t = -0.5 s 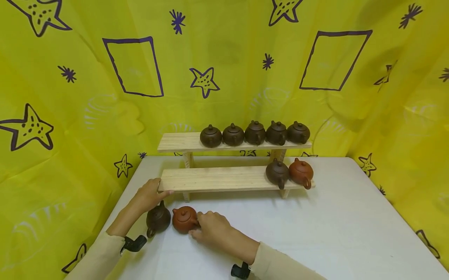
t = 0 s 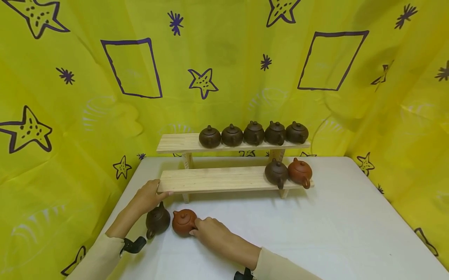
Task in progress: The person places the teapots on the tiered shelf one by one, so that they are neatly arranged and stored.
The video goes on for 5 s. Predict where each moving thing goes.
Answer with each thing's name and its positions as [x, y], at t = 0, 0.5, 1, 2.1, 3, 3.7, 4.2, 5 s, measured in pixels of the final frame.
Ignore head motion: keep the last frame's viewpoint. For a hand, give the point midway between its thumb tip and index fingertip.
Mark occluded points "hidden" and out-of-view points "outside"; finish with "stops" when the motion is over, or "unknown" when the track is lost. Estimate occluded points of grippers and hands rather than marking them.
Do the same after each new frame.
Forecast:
red clay teapot: [184, 222] [193, 214] [224, 182] [252, 174] stops
right hand: [197, 234] [207, 226] [234, 199] [257, 188] [249, 209] [168, 248] [163, 242] [173, 230]

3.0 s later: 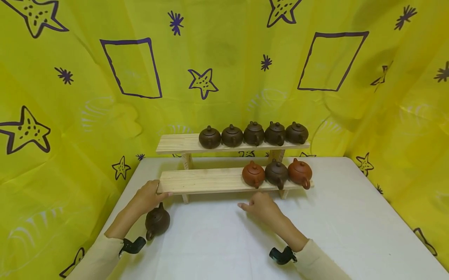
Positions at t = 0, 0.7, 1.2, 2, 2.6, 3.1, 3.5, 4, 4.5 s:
dark brown clay teapot: [158, 221] [158, 221] [159, 221] [163, 220] [178, 222] [200, 197] [217, 180] [227, 176] [230, 175]
right hand: [249, 210] [168, 249] [163, 243] [173, 231] [189, 233] [211, 212] [225, 196] [232, 190] [232, 187]

